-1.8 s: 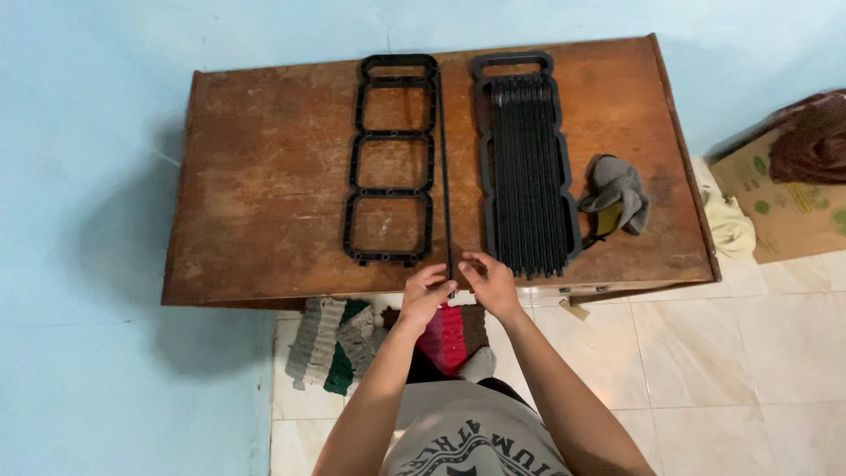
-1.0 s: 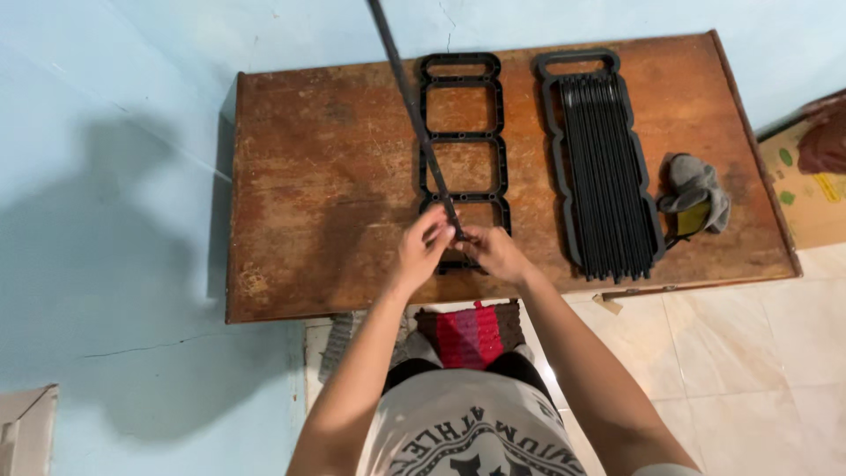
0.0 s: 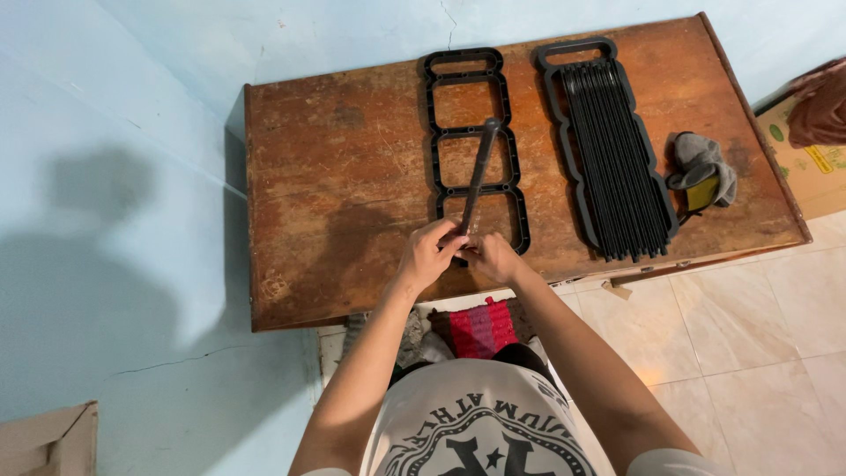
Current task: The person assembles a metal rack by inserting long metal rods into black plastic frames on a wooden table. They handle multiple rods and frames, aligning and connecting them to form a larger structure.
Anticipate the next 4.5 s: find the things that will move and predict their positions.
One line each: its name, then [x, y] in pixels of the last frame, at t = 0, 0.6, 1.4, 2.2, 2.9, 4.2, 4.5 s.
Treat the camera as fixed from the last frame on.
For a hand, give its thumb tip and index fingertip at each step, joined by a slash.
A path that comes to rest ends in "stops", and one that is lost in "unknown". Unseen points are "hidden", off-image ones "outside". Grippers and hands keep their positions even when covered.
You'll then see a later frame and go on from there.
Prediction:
black metal rod: [476, 182] [475, 192] [469, 205] [489, 190] [481, 187] hidden [484, 205]
left hand: [465, 237]/[463, 227] [468, 244]/[465, 229] [478, 234]/[479, 223] [490, 204]/[494, 204] [489, 200]/[492, 202] [463, 168]/[470, 199] [499, 222]/[488, 235]
right hand: [459, 253]/[461, 249] [460, 258]/[459, 247] [461, 249]/[465, 240] [450, 223]/[452, 212] [451, 224]/[442, 216] [451, 218]/[443, 216] [458, 234]/[458, 231]

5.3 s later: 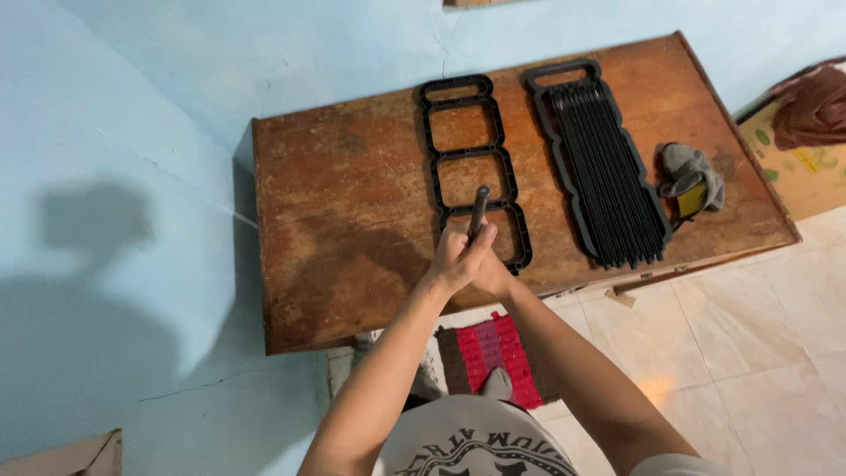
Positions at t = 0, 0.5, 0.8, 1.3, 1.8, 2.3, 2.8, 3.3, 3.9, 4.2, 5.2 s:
black metal rod: [475, 226] [473, 227] [475, 221] [474, 225] [475, 237] [469, 234] [477, 233] [470, 232] [469, 218] [463, 221] [453, 207]
black plastic rack frame: [471, 171] [471, 171] [471, 171] [473, 170] [472, 170] [473, 170] [490, 176] [487, 175] [468, 172] stops
left hand: [495, 229]/[477, 251] [469, 254]/[471, 246] [468, 255]/[470, 245] [463, 265]/[466, 257] [464, 271]/[460, 261] [460, 271]/[459, 261] [449, 273]/[454, 259] [430, 274]/[441, 260] [460, 265]/[456, 245] [460, 246]/[464, 241] [456, 223]/[461, 209]
right hand: [450, 258]/[454, 252] [462, 264]/[465, 254] [461, 263]/[464, 255] [460, 272]/[465, 265] [461, 275]/[464, 266] [456, 273]/[460, 266] [457, 275]/[456, 261] [449, 274]/[451, 261] [461, 268]/[465, 248] [449, 262]/[453, 250] [437, 240]/[442, 242]

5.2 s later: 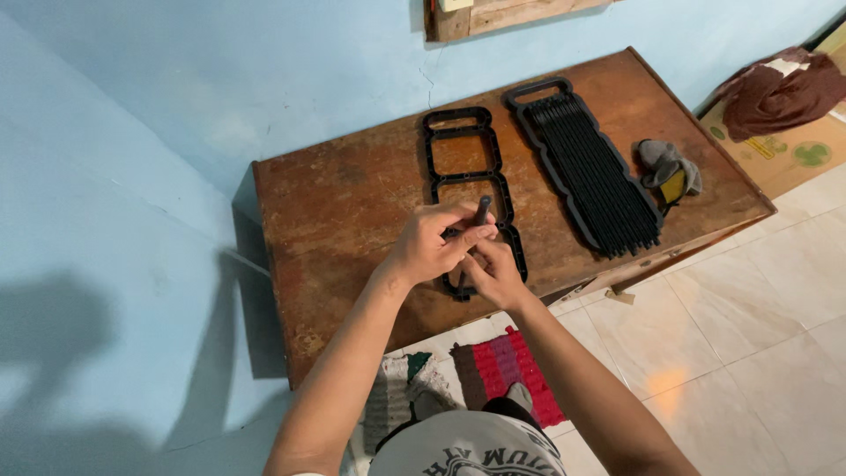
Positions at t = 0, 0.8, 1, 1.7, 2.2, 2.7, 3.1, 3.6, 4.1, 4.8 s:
black metal rod: [478, 218] [478, 212] [460, 229] [509, 236] stops
black metal rod: hidden hidden hidden hidden hidden hidden hidden [569, 188] [593, 148] [549, 166]
left hand: [489, 230]/[491, 217] [484, 216]/[497, 211] [461, 240]/[456, 212] [581, 261]/[585, 257] [587, 240]/[587, 233] [599, 225]/[585, 219] [604, 220]/[587, 212] [588, 227]/[572, 219] [625, 225]/[612, 212] [566, 250]/[563, 235]
right hand: [460, 255]/[465, 257] [464, 246]/[449, 233] [448, 250]/[443, 249] [604, 247]/[599, 238] [634, 236]/[628, 228] [625, 225]/[619, 220] [623, 227]/[617, 222] [629, 225]/[620, 221] [628, 249]/[620, 249] [563, 294]/[555, 280]

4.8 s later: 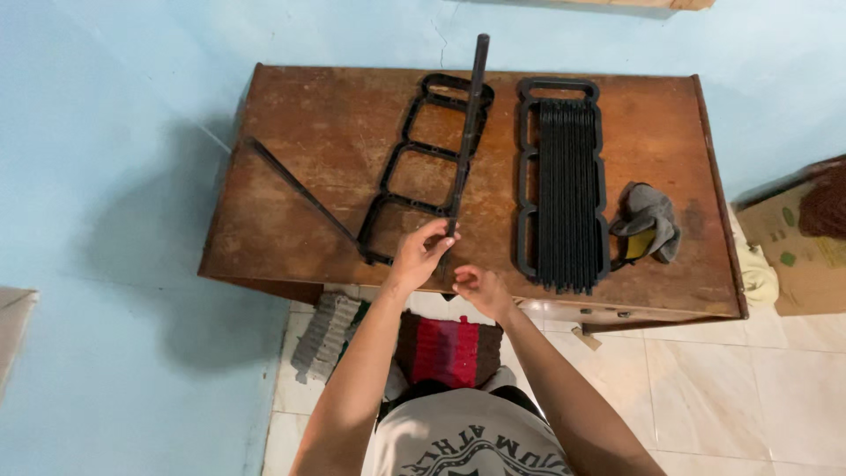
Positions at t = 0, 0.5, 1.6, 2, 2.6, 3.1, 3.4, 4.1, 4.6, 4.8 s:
black metal rod: [465, 152] [408, 169] [441, 180] [435, 188] [422, 194] [402, 178] [415, 181] [397, 146] hidden hidden
left hand: [451, 241]/[455, 225] [399, 235]/[402, 225] [418, 227]/[419, 209] [413, 227]/[418, 218] [402, 233]/[400, 207] [388, 192]/[395, 163] [399, 194]/[414, 188] [370, 146]/[400, 152] [383, 140]/[388, 176] [380, 141]/[386, 176]
right hand: [454, 287]/[458, 272] [417, 278]/[421, 261] [419, 243]/[420, 238] [419, 247]/[420, 241] [411, 246]/[414, 236] [408, 230]/[406, 216] [415, 235]/[415, 225] [392, 210]/[387, 194] [378, 206]/[383, 192] [380, 209]/[388, 192]

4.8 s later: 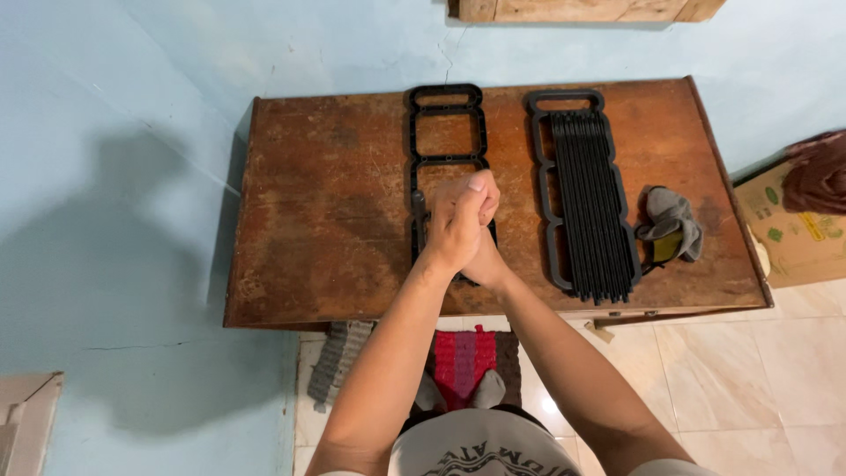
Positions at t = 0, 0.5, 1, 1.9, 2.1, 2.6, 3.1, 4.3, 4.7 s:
black metal rod: hidden hidden [477, 210] [477, 225] [476, 229] [471, 237] [473, 240] [468, 215] [479, 210]
left hand: [479, 180]/[478, 215] [483, 198]/[480, 228] [495, 215]/[478, 239] [495, 223]/[483, 244] [492, 230]/[474, 251] [485, 233]/[472, 257] [484, 247]/[478, 250] [462, 239]/[467, 222] [462, 243]/[469, 226]
right hand: [439, 240]/[443, 220] [445, 248]/[451, 219] [447, 254]/[453, 245] [448, 257]/[456, 243] [448, 265]/[451, 255] [448, 269]/[452, 256] [454, 279]/[450, 262] [444, 203]/[471, 230] [456, 198]/[474, 226]

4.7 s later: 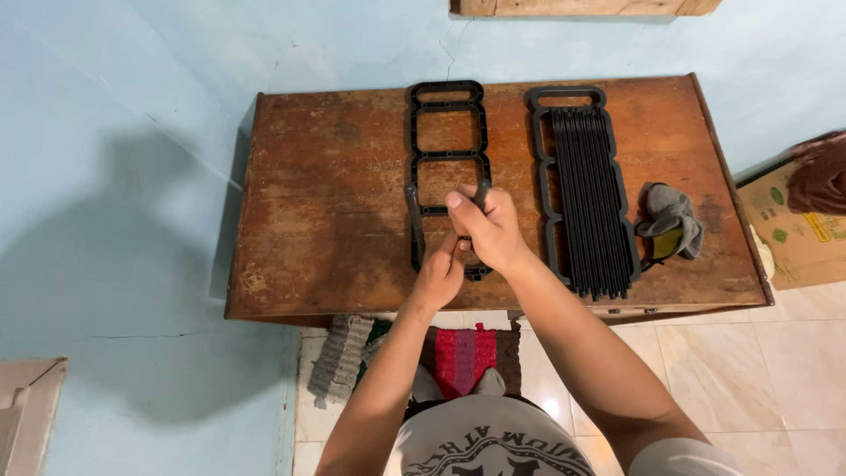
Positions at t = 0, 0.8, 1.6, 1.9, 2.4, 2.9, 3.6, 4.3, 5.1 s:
black metal rod: [477, 212] [479, 232] [478, 231] [483, 233] [482, 225] [482, 231] [448, 230] stops
left hand: [460, 244]/[468, 227] [431, 224]/[445, 221] [429, 236]/[436, 245] [423, 244]/[435, 257] [424, 242]/[436, 255] [403, 262]/[412, 258] [526, 289]/[531, 292] [589, 250]/[573, 236] [596, 269]/[583, 253]
right hand: [454, 199]/[472, 227] [455, 233]/[449, 248] [457, 246]/[465, 256] [454, 243]/[458, 262] [455, 241]/[456, 257] [455, 256]/[458, 253] [563, 279]/[562, 271] [627, 264]/[623, 260] [615, 258]/[608, 247]

